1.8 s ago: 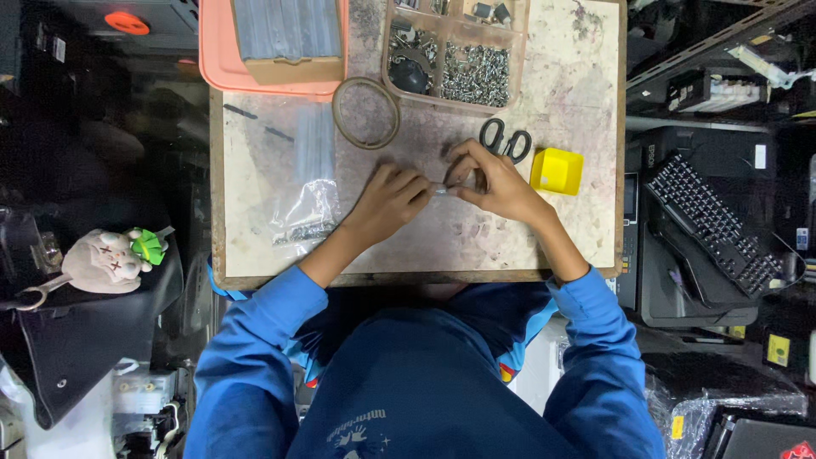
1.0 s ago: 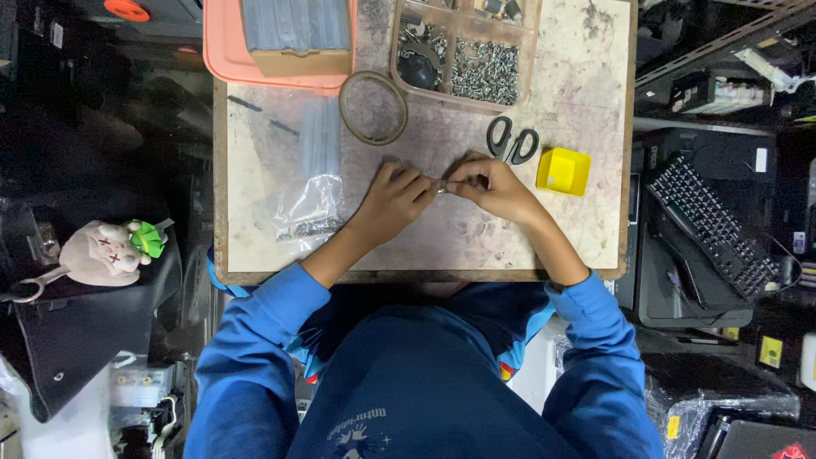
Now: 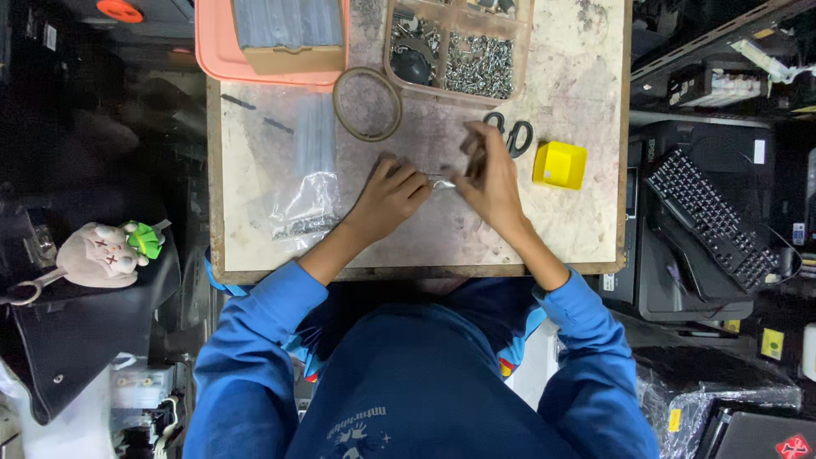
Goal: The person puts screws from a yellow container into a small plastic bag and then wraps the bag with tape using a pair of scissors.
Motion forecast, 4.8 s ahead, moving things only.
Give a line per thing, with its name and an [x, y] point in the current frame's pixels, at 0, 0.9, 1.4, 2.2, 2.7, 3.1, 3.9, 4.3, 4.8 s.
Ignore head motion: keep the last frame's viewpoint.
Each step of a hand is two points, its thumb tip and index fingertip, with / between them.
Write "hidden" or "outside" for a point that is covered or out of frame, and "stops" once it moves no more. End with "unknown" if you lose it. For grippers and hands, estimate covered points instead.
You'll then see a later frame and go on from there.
small rolled clear plastic bag: [440, 182] [440, 184] [344, 159] [295, 137] stops
roll of clear tape: [366, 103] [366, 103] [366, 103] [374, 107] [392, 133] [393, 176] [433, 204] [430, 220] [430, 232]
left hand: [425, 179]/[421, 192] [422, 186]/[419, 182] [277, 197]/[241, 183] [355, 75]/[362, 96] [393, 143]/[393, 165] [413, 210]/[410, 218] [429, 190]/[434, 166] [436, 192]/[441, 187] [431, 199]/[439, 187]
right hand: [449, 173]/[467, 126] [449, 195]/[447, 183] [361, 162]/[354, 154] [395, 114]/[401, 110] [407, 103]/[404, 107] [441, 154]/[426, 135] [420, 232]/[431, 246] [416, 241]/[431, 257] [424, 247]/[426, 258]

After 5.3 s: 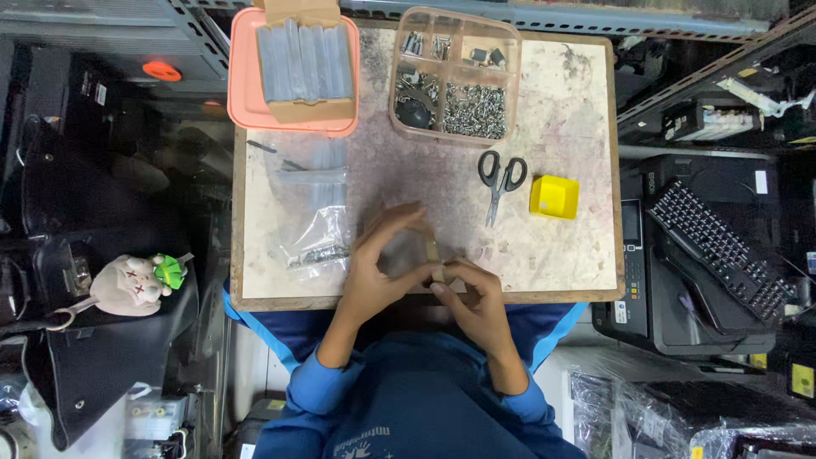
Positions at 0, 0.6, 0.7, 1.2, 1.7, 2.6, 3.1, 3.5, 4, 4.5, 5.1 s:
roll of clear tape: [432, 258] [427, 254] [425, 253] [435, 249] [427, 240] [430, 239] [429, 241] [428, 240] [433, 232] [452, 230] [460, 228]
black-handled scissors: [498, 182] [498, 182] [498, 182] [501, 183] [485, 184] [472, 216] [476, 215] [480, 197] stops
left hand: [442, 261]/[422, 204] [441, 268]/[419, 209] [442, 270]/[423, 213] [447, 246]/[444, 208] [431, 232]/[423, 186] [443, 233]/[443, 191] [441, 236]/[442, 195] [440, 234]/[435, 188] [445, 220]/[431, 156] [456, 177]/[444, 115] [461, 181]/[463, 130]
right hand: [431, 280]/[431, 279] [426, 281]/[423, 275] [426, 276]/[416, 274] [519, 168]/[503, 168] [511, 188]/[512, 172] [482, 244]/[481, 204] [485, 227]/[486, 208] [485, 220]/[491, 191] [432, 250]/[433, 256] [452, 231]/[453, 246] [460, 221]/[465, 243]

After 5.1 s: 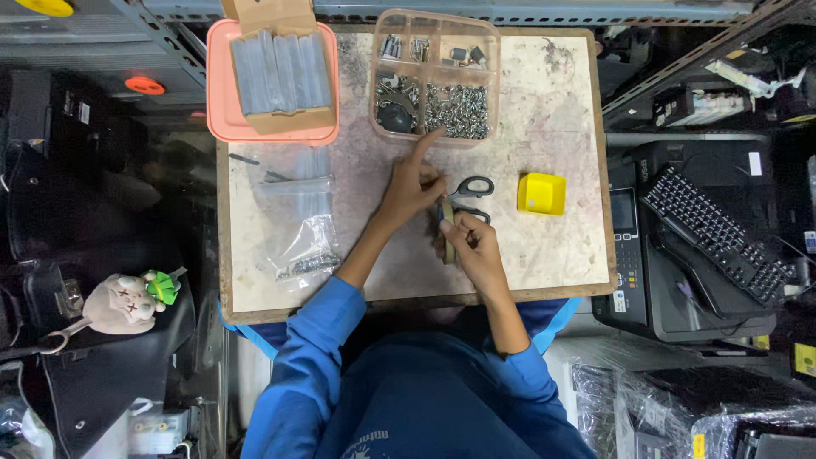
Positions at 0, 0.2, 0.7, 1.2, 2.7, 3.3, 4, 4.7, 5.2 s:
roll of clear tape: [445, 229] [444, 223] [456, 222] [451, 218] [426, 245] [425, 253] [429, 243] stops
black-handled scissors: [465, 199] [465, 199] [465, 199] [465, 199] [465, 199] [465, 199] [465, 199] [461, 199] [502, 210]
left hand: [445, 181]/[444, 129] [445, 178]/[444, 128] [446, 179]/[443, 125] [443, 177]/[411, 109] [430, 224]/[428, 225] [432, 238]/[429, 225] [446, 256]/[436, 209] [450, 243]/[450, 199] [445, 240]/[445, 200]
right hand: [446, 221]/[453, 243] [452, 203]/[454, 232] [470, 174]/[442, 143] [469, 175]/[442, 142] [414, 274]/[423, 284] [419, 264]/[421, 276] [426, 262]/[415, 263] [475, 220]/[473, 191] [504, 246]/[506, 189]

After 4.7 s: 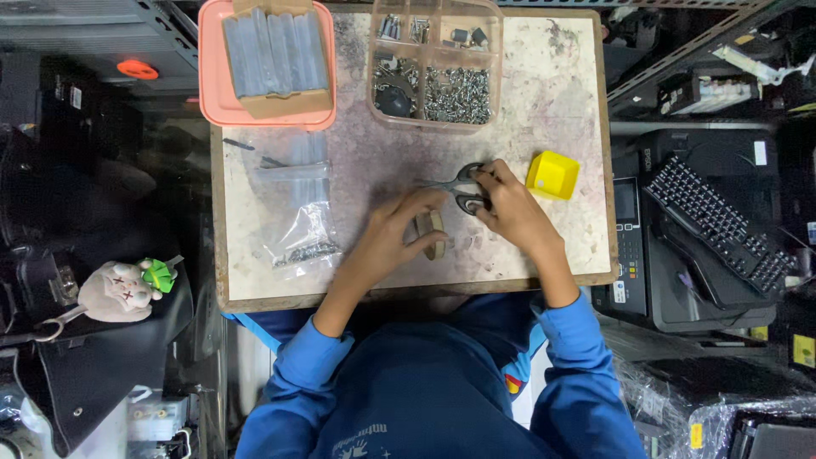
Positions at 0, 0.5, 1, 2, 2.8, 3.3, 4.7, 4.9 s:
black-handled scissors: [460, 187] [501, 199] [469, 213] [458, 240] [456, 228] [489, 208] [451, 199] [451, 199]
left hand: [448, 232]/[449, 187] [443, 229]/[443, 188] [454, 229]/[458, 190] [427, 207]/[416, 170] [431, 216]/[407, 147] [436, 209]/[416, 144] [440, 218]/[426, 158] [439, 217]/[428, 160]
right hand: [474, 210]/[473, 180] [503, 235]/[506, 178] [480, 244]/[476, 193] [430, 246]/[451, 230] [423, 230]/[442, 223] [474, 236]/[490, 197] [459, 184]/[461, 161] [442, 187]/[442, 174]

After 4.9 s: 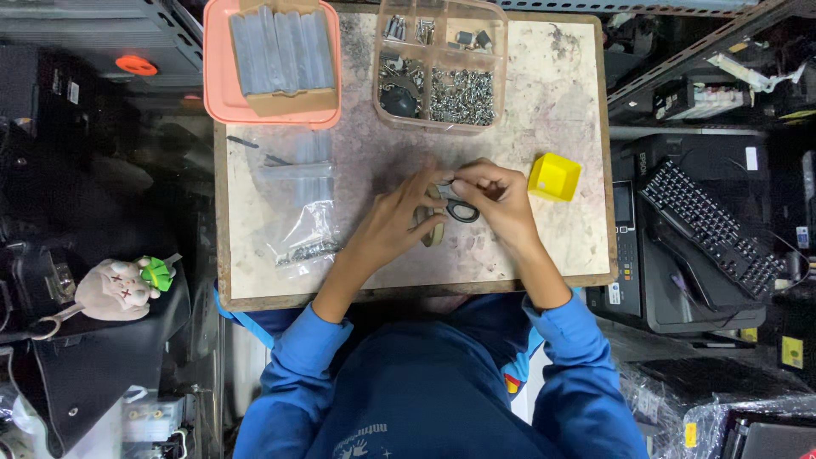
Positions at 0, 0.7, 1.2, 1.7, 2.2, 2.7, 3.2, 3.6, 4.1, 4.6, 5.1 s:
left hand: [445, 216]/[437, 159] [447, 216]/[431, 155] [452, 225]/[439, 159] [457, 231]/[459, 178] [451, 226]/[408, 154] [450, 226]/[409, 153] [447, 225]/[407, 151] [444, 224]/[405, 153] [446, 224]/[409, 153] [442, 218]/[400, 151] [448, 228]/[423, 160]
right hand: [449, 187]/[449, 174] [468, 121]/[469, 134] [479, 130]/[482, 144] [447, 167]/[450, 157] [496, 130]/[493, 140] [483, 122]/[484, 135] [497, 149]/[493, 152] [490, 132]/[483, 142] [482, 125]/[489, 143] [459, 205]/[455, 193] [443, 214]/[443, 206]

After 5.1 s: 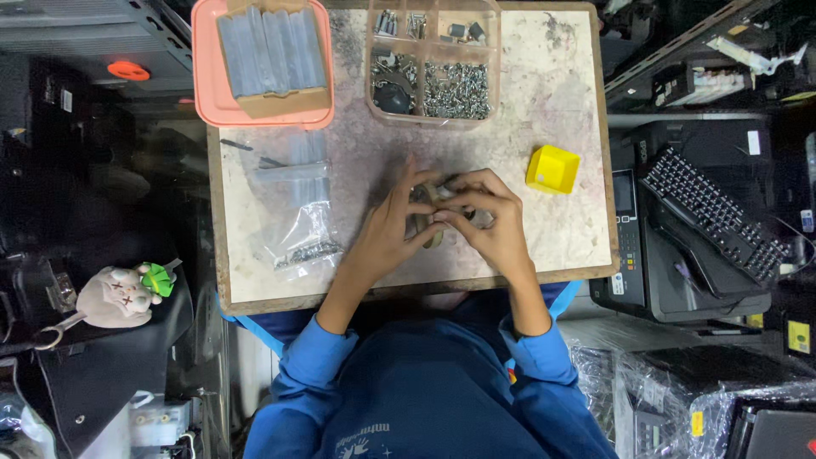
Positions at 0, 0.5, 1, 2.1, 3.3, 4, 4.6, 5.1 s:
roll of clear tape: [430, 219] [426, 223] [422, 231] [434, 213] [420, 243] [423, 245] [422, 250] [421, 252]
left hand: [444, 224]/[416, 157] [446, 234]/[444, 195] [435, 234]/[436, 202] [462, 261]/[427, 178] [449, 247]/[440, 202] [446, 240]/[438, 197] [444, 231]/[437, 196] [444, 236]/[439, 204]
right hand: [438, 211]/[438, 203] [439, 228]/[437, 228] [436, 226]/[438, 230] [446, 227]/[449, 226] [443, 205]/[447, 202] [449, 185]/[546, 115] [471, 197]/[494, 152] [476, 217]/[475, 197]

